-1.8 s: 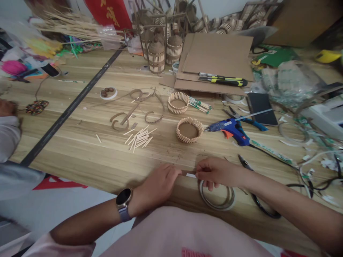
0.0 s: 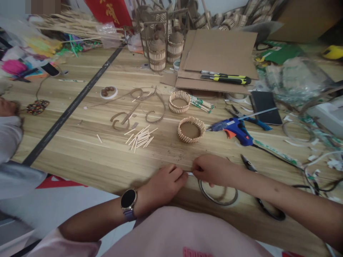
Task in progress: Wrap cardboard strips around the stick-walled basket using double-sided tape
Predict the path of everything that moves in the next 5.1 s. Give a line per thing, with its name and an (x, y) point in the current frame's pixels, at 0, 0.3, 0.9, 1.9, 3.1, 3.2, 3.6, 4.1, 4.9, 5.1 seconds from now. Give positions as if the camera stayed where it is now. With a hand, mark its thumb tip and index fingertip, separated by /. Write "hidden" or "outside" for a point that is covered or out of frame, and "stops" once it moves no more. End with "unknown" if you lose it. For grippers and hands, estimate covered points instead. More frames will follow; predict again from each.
roll of white double-sided tape: (218, 190) (218, 190) (218, 193) (223, 197) (248, 212) (252, 209) (249, 203) (245, 199) (223, 193) (224, 192)
narrow brown cardboard strip: (187, 172) (187, 172) (190, 173) (196, 178) (187, 162) (191, 160) (203, 189) (194, 173) (185, 172) (185, 172)
left hand: (182, 181)/(186, 175) (183, 182)/(186, 175) (190, 176)/(186, 181) (192, 184)/(189, 191) (189, 164)/(185, 170) (190, 166)/(185, 173) (198, 187)/(194, 197) (177, 173)/(192, 175) (187, 184)/(186, 182) (187, 184)/(187, 182)
right hand: (199, 173)/(202, 183) (197, 171)/(198, 176) (199, 173)/(199, 182) (206, 180)/(202, 186) (237, 200)/(236, 210) (242, 200)/(241, 210) unknown

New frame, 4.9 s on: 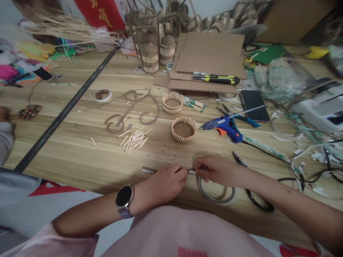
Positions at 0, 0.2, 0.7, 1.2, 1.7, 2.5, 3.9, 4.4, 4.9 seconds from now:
roll of white double-sided tape: (216, 189) (216, 189) (216, 187) (216, 188) (217, 189) (227, 188) (225, 190) (223, 183) (224, 183)
narrow brown cardboard strip: (180, 171) (180, 171) (180, 170) (181, 171) (185, 172) (186, 171) (178, 168) (176, 157) (179, 156)
left hand: (182, 182)/(181, 181) (182, 183)/(182, 181) (182, 183)/(181, 182) (184, 182)/(187, 177) (182, 184)/(186, 178) (182, 184)/(185, 179) (196, 183)/(192, 186) (199, 162)/(193, 165) (203, 166)/(199, 170)
right hand: (198, 171)/(201, 178) (199, 172)/(201, 179) (200, 171)/(200, 179) (199, 171)/(199, 178) (199, 170)/(206, 180) (203, 173)/(209, 181) (205, 169)/(210, 179) (209, 165)/(212, 173) (210, 168)/(209, 172)

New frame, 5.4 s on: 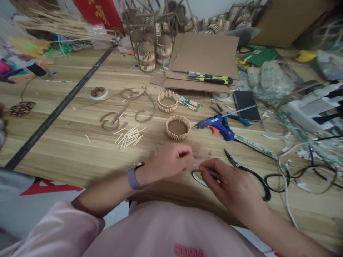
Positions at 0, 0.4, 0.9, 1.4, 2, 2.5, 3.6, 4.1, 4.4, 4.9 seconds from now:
roll of white double-sided tape: (207, 178) (234, 175) (243, 197) (241, 182) (218, 155) (223, 158) (215, 156) (207, 152) (208, 153) (249, 169)
narrow brown cardboard strip: (174, 152) (188, 167) (184, 167) (173, 165) (175, 163) (179, 160) (170, 162) (170, 157) (169, 155) (169, 151)
left hand: (188, 157)/(184, 164) (189, 169)/(189, 174) (184, 166)/(184, 167) (190, 169)/(190, 170) (201, 163)/(209, 159) (201, 161)/(208, 164) (202, 164)/(205, 162) unknown
right hand: (205, 171)/(203, 175) (231, 165)/(223, 161) (220, 174)/(209, 167) (224, 167)/(216, 152) (210, 157)/(232, 135) (217, 158)/(240, 137) (208, 160)/(240, 137) (192, 168)/(246, 142) (188, 170)/(238, 147) (251, 163)/(258, 139)

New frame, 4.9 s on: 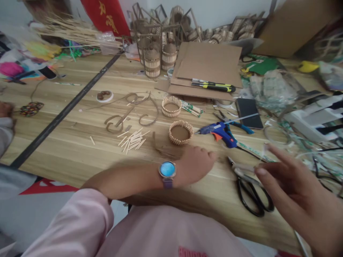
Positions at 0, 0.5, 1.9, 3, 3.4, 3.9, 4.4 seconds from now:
roll of white double-sided tape: (251, 176) (229, 193) (223, 158) (212, 164) (206, 167) (210, 162) (212, 169)
narrow brown cardboard strip: (170, 155) (174, 161) (180, 176) (174, 175) (162, 160) (159, 159) (176, 179)
left hand: (204, 157)/(204, 160) (216, 170)/(209, 170) (210, 187)/(208, 183) (199, 192)/(203, 189) (192, 198)/(192, 201) (193, 203)/(204, 202) (200, 197)/(204, 197)
right hand: (253, 170)/(260, 147) (222, 183)/(208, 167) (211, 167)/(219, 148) (209, 172)/(212, 159) (209, 176)/(201, 165) (215, 170)/(212, 161) (208, 172)/(214, 162)

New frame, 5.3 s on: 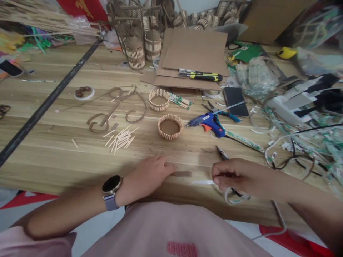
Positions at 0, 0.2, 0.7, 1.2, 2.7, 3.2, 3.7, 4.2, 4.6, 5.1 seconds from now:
roll of white double-sided tape: (237, 193) (223, 192) (220, 196) (221, 195) (212, 189) (216, 186) (221, 182) (203, 181) (208, 179) (204, 181)
narrow brown cardboard strip: (174, 173) (177, 175) (180, 174) (181, 174) (180, 172) (188, 174) (175, 152) (200, 178) hidden hidden
left hand: (165, 171)/(169, 175) (167, 173)/(169, 177) (169, 176)/(173, 178) (172, 178)/(174, 179) (175, 171)/(178, 173) (186, 175)/(189, 181) (178, 149)/(176, 156) (207, 183)/(198, 185) (202, 184)/(194, 186) (204, 189)/(192, 189)
right hand: (213, 182)/(224, 190) (196, 178)/(204, 182) (192, 177)/(202, 182) (192, 176)/(200, 182) (198, 173)/(201, 180) (199, 173)/(203, 183) (208, 169)/(209, 178) (214, 169)/(211, 165) (201, 181)/(199, 167) (201, 170)/(189, 158)

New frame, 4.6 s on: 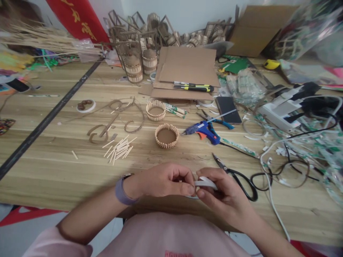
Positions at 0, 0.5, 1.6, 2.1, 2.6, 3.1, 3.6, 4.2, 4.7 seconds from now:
roll of white double-sided tape: (204, 187) (200, 189) (242, 138) stops
narrow brown cardboard strip: hidden hidden hidden (189, 167) (206, 116) (175, 152) (178, 141) (192, 148) (192, 142)
black scissors: (236, 178) (236, 178) (236, 178) (236, 178) (236, 178) (236, 178) (229, 179) (214, 173) (211, 176)
left hand: (196, 192)/(189, 195) (198, 197)/(187, 198) (191, 167)/(193, 160) (163, 169)/(171, 164) unknown
right hand: (196, 190)/(193, 175) (195, 178)/(185, 166) (186, 165)/(190, 173) (219, 161)/(222, 165) (209, 156)/(205, 162) (194, 169)/(191, 165) (233, 181)/(231, 171) (217, 177)/(206, 164) (216, 177)/(206, 167)

